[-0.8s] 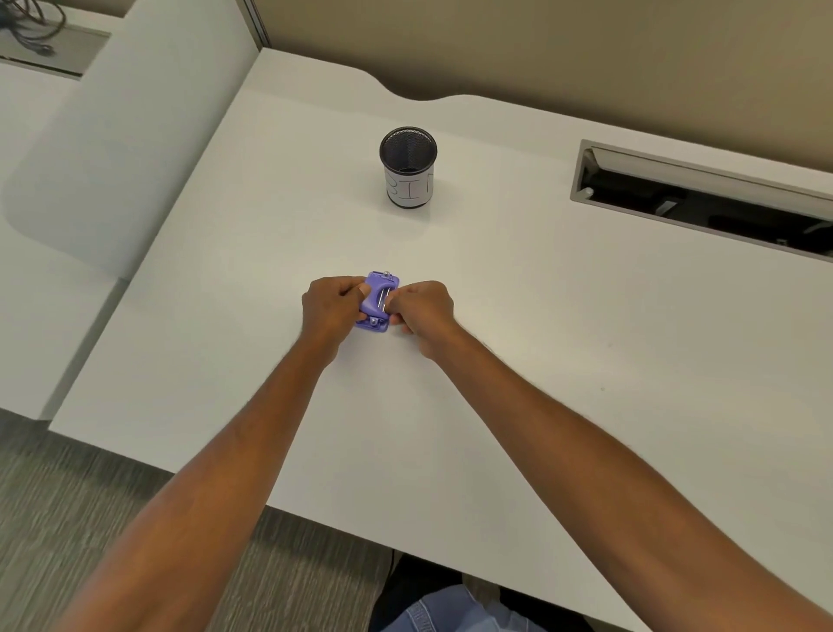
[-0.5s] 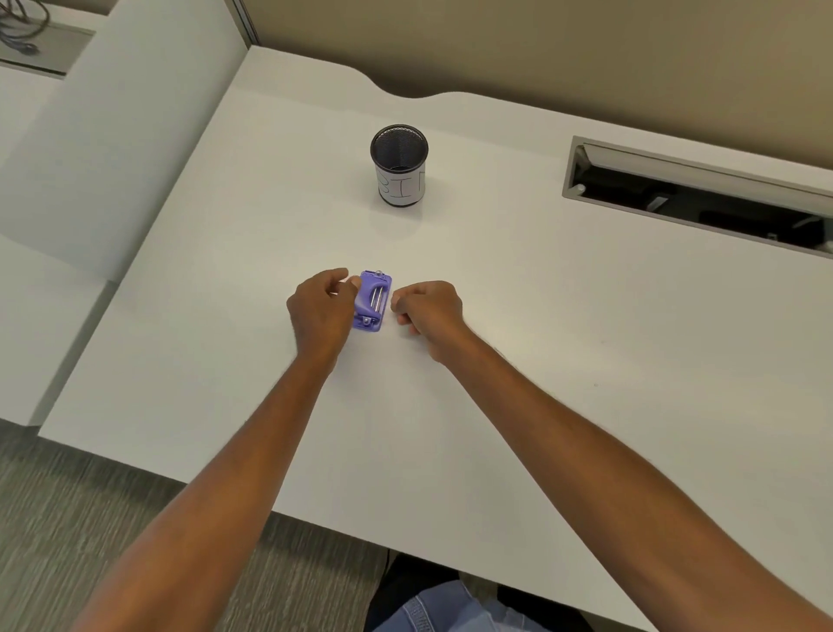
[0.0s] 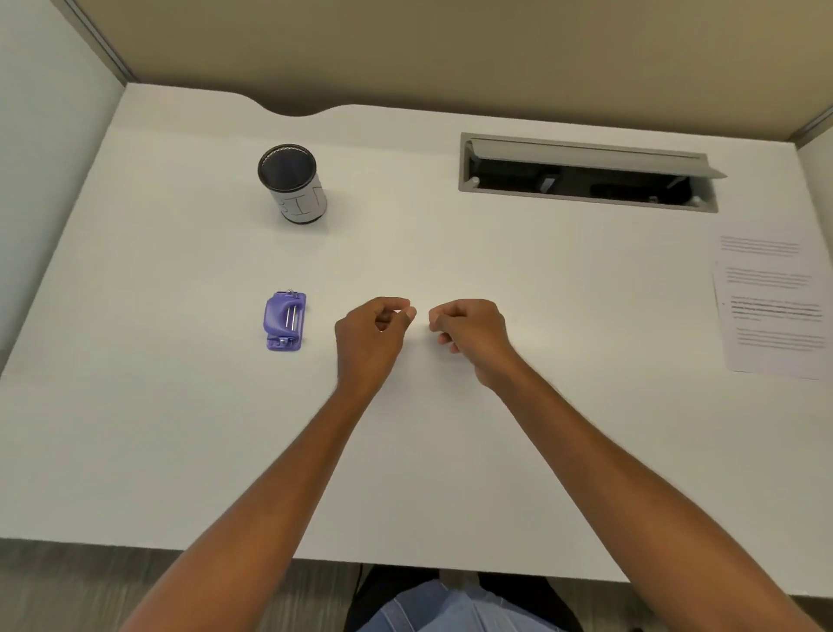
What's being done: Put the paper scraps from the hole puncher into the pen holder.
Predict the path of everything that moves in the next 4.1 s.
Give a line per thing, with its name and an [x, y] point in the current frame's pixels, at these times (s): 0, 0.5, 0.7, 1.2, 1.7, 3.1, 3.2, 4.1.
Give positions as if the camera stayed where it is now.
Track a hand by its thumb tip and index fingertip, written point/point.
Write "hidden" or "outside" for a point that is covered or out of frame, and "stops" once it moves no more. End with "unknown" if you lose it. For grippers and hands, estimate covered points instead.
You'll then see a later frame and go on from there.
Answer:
tiny white paper scrap: hidden [518, 319] [518, 319] [518, 319] [521, 317] [410, 256] [383, 241] [259, 156]
tiny white paper scrap: hidden [528, 345] [524, 353] hidden hidden hidden hidden [290, 148]
left hand: [408, 309]/[407, 306] [490, 323]/[488, 316] [496, 322]/[495, 314] [504, 316]/[505, 309] [516, 313]/[515, 317] [403, 256]/[407, 262] [375, 241]/[379, 248] [254, 163]/[263, 169]
right hand: [438, 324]/[433, 324] [544, 353]/[532, 357] [541, 359]/[532, 367] [549, 381]/[538, 381] [546, 388]/[539, 377] [474, 260]/[472, 267] [446, 241]/[446, 249] [302, 151]/[301, 158]

